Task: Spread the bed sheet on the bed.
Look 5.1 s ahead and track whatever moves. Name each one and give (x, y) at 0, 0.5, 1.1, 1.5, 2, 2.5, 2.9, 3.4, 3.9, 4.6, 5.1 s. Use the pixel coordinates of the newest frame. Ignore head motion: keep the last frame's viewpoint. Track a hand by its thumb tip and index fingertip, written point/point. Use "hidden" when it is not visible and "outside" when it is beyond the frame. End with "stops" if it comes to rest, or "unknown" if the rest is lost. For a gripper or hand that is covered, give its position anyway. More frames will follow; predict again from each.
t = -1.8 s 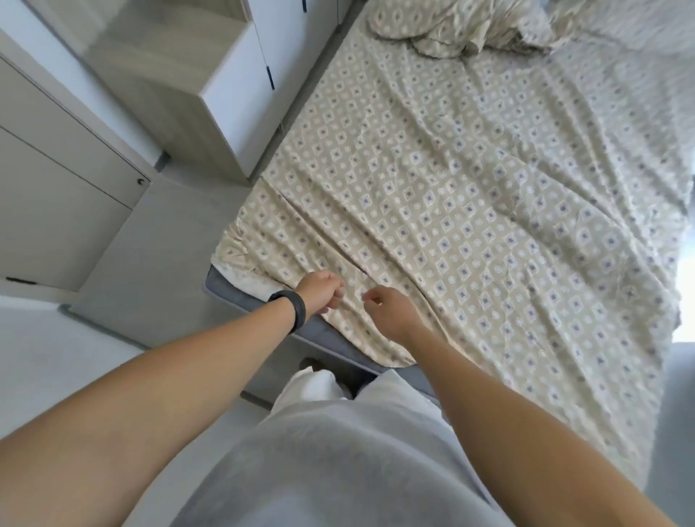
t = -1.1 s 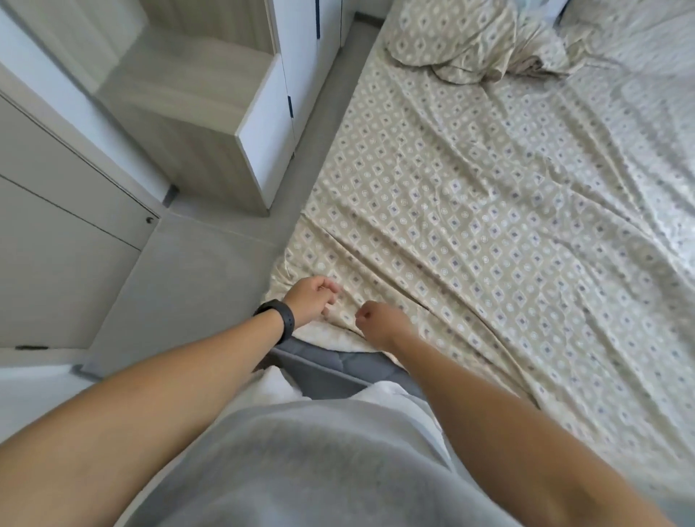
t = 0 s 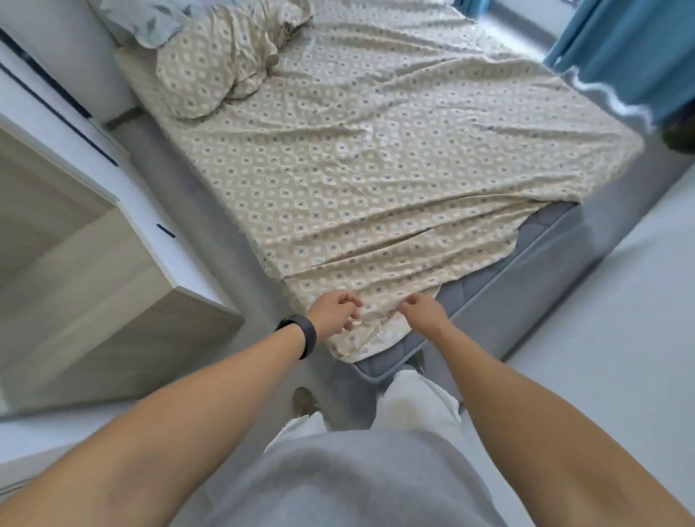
beige patterned bed sheet: (380, 158) (380, 158) (380, 158) (388, 204) (375, 169) (366, 204) (354, 223) (344, 240) (336, 262) (346, 250) (356, 270)
left hand: (350, 308)/(361, 308) (360, 325)/(370, 326) (403, 299)/(410, 303) (399, 289)/(404, 292) (355, 345)/(361, 318) (357, 392)/(350, 402) (344, 455)/(340, 457) (308, 484)/(310, 481) outside (312, 471)/(311, 469) (318, 524)/(312, 517)
right hand: (404, 305)/(404, 313) (422, 331)/(422, 335) (408, 307)/(405, 310) (405, 298)/(410, 301) (370, 321)/(386, 318) (409, 379)/(437, 373) (350, 424)/(355, 413) (368, 468)/(360, 459) (366, 496)/(363, 502) (384, 503)/(381, 503) outside

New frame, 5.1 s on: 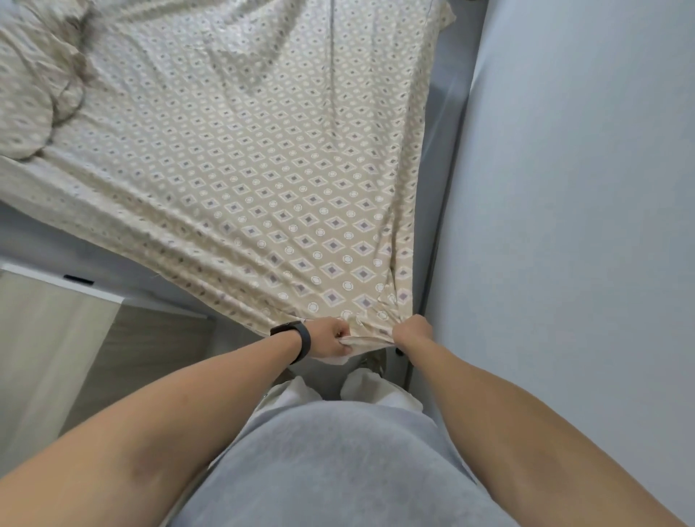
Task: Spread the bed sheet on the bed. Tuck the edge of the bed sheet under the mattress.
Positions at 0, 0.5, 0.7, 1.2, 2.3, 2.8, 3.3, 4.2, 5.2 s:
beige patterned bed sheet: (261, 147) (243, 139) (233, 140) (235, 137) (272, 111) stops
crumpled beige duvet cover: (38, 81) (38, 81) (38, 81) (38, 81) (38, 81) (38, 81) (38, 81) (20, 70) (59, 59)
left hand: (348, 350)/(339, 346) (342, 324)/(334, 327) (333, 312)/(333, 310) (319, 303)/(324, 306) (132, 183)/(145, 178) (121, 123)/(135, 121) (20, 69)/(33, 69) outside outside
right hand: (404, 334)/(404, 335) (387, 305)/(396, 304) (379, 300)/(395, 296) (354, 292)/(366, 293) (165, 153)/(158, 145) (130, 97)/(116, 83) outside outside outside

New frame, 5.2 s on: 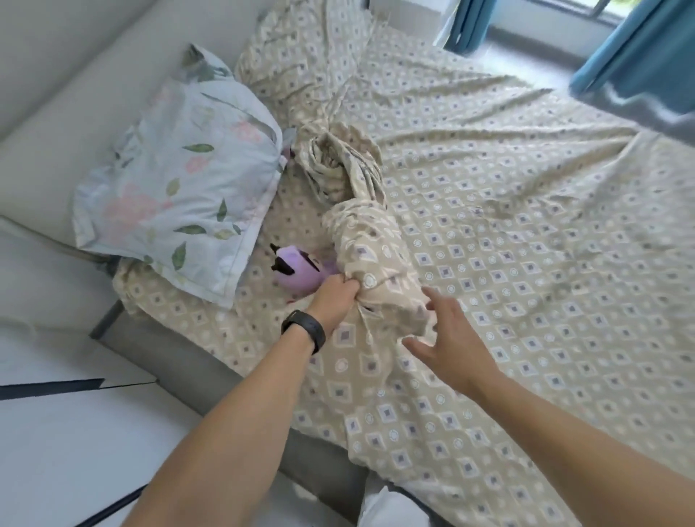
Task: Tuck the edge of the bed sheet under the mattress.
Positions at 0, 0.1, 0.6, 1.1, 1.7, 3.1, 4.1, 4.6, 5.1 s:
crumpled beige duvet cover: (364, 255) (394, 272) (618, 346) outside outside outside outside outside outside
left hand: (360, 282)/(366, 285) (408, 293)/(417, 295) outside outside outside outside outside outside outside
right hand: (403, 339)/(420, 287) (423, 352)/(456, 271) outside unknown

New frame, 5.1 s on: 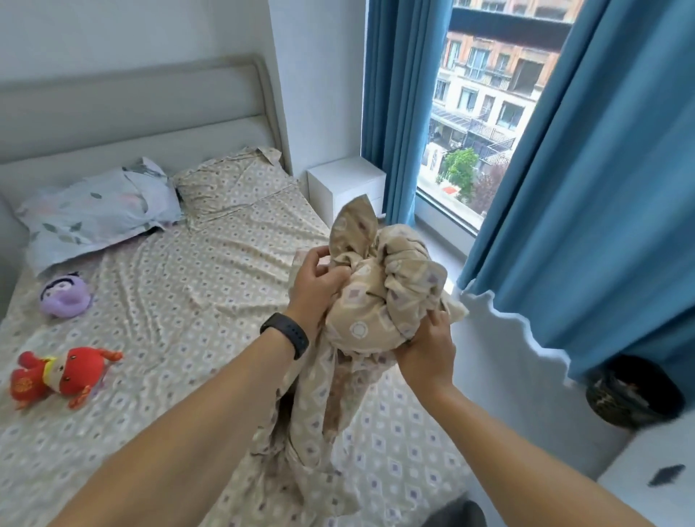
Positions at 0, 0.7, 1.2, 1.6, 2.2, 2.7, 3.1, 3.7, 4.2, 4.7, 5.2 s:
crumpled beige duvet cover: (353, 326) (416, 248) (421, 235) (427, 202) (397, 112) (360, 84) (338, 98) (341, 174) (341, 178) (320, 180) (320, 180)
left hand: (349, 272)/(342, 256) (483, 157)/(472, 146) (515, 159)/(487, 137) (511, 114)/(497, 100) (449, 49)/(441, 33) (397, 19)/(387, 8) (364, 35)/(351, 28) (345, 106)/(338, 103) (346, 119)/(337, 121) (361, 130)/(354, 135) (422, 173)/(416, 176)
right hand: (389, 332)/(408, 300) (493, 216)/(503, 196) (500, 185)/(496, 171) (504, 152)/(504, 124) (450, 80)/(450, 51) (398, 43)/(398, 22) (366, 54)/(363, 37) (361, 119)/(355, 117) (350, 124)/(341, 129) (354, 136)/(340, 140) (410, 170)/(401, 178)

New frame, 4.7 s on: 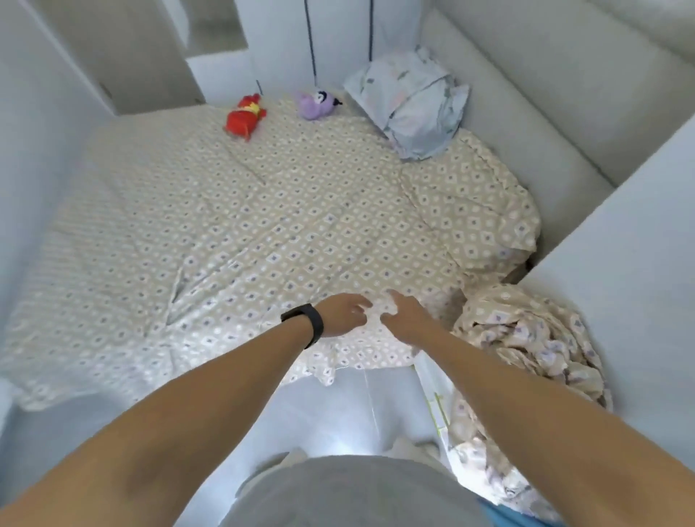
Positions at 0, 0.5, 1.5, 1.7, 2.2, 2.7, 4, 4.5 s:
beige patterned bed sheet: (255, 234) (255, 234) (255, 234) (255, 234) (255, 234) (255, 234) (255, 234) (69, 320)
left hand: (362, 318)/(369, 306) (74, 342)/(92, 335) outside outside outside outside (40, 362)/(43, 360) (38, 357)/(34, 360)
right hand: (380, 315)/(389, 288) (102, 324)/(111, 307) outside outside outside outside (70, 354)/(73, 353) (74, 352)/(70, 355)

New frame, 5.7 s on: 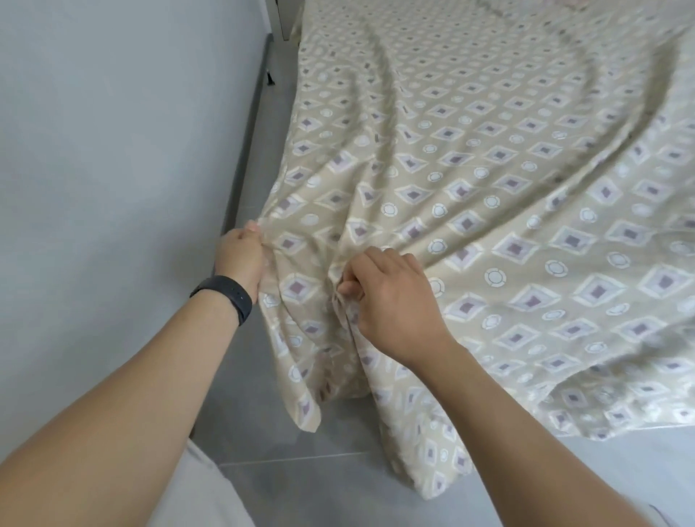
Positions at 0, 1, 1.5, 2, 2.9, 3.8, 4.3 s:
beige patterned bed sheet: (467, 185) (467, 186) (522, 185) (535, 188) (529, 192) (529, 200) (571, 191)
left hand: (245, 227)/(259, 242) (276, 201)/(275, 225) (352, 227)/(342, 217) (431, 293)/(420, 289) (333, 215)/(311, 194) (278, 201)/(276, 215) (515, 302)/(517, 286)
right hand: (356, 277)/(356, 286) (373, 280)/(375, 291) (422, 272)/(434, 271) (473, 278)/(474, 284) (412, 280)/(422, 286) (426, 282)/(425, 283) (640, 274)/(606, 305)

